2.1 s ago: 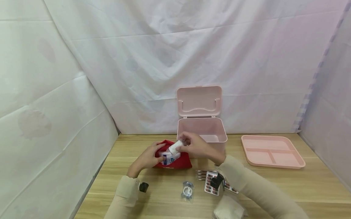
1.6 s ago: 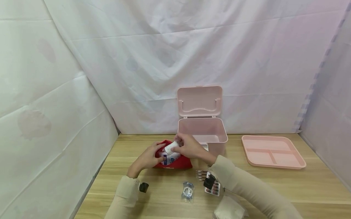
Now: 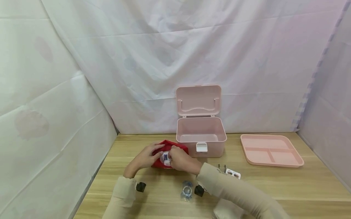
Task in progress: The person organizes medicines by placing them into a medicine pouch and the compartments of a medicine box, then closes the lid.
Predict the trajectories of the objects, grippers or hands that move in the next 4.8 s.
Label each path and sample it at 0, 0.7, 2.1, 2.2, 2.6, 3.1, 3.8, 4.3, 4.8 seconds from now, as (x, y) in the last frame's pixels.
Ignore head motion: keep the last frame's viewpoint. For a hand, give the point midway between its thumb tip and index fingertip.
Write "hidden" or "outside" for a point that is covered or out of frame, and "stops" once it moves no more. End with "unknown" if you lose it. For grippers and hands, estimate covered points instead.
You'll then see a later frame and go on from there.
red first aid pouch: (171, 155) (172, 154) (172, 154) (172, 154) (172, 154) (172, 155) (169, 158) (168, 158) (162, 159)
left hand: (164, 151) (155, 154) (152, 155) (152, 155) (155, 155) (156, 158) (154, 160) (152, 161) (145, 160)
right hand: (170, 163) (155, 165) (152, 160) (152, 160) (154, 161) (154, 159) (163, 160) (167, 160) (174, 156)

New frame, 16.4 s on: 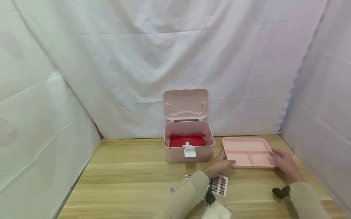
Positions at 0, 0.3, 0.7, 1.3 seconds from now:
pink divided tray: (248, 153) (250, 149) (252, 145) (246, 141)
left hand: (234, 156) (233, 151) (234, 146) (230, 138)
right hand: (274, 151) (276, 146) (276, 139) (272, 135)

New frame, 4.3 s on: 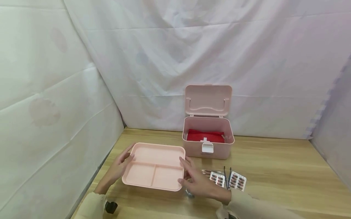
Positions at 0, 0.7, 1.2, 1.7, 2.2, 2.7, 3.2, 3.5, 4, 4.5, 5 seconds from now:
pink divided tray: (155, 166) (160, 168) (167, 170) (174, 171) (177, 172) stops
tape roll in clear wrapper: (190, 193) (190, 193) (190, 193) (190, 193) (190, 193) (190, 193) (190, 193) (207, 197) stops
left hand: (134, 150) (140, 152) (148, 154) (155, 155) (159, 157) (161, 160) unknown
right hand: (178, 169) (181, 169) (189, 167) (195, 166) (199, 165) (206, 176) (205, 193) (203, 196) (204, 197) stops

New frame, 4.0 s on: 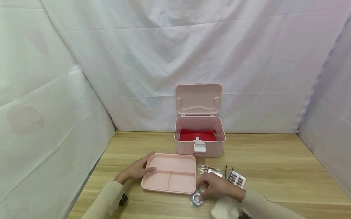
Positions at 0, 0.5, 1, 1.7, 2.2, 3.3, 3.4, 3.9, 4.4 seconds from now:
tape roll in clear wrapper: (197, 198) (200, 200) (201, 198) (189, 175) (181, 165) stops
right hand: (198, 197) (201, 199) (198, 198) (188, 173) (180, 164) (177, 164) (178, 163) (188, 167) (205, 179)

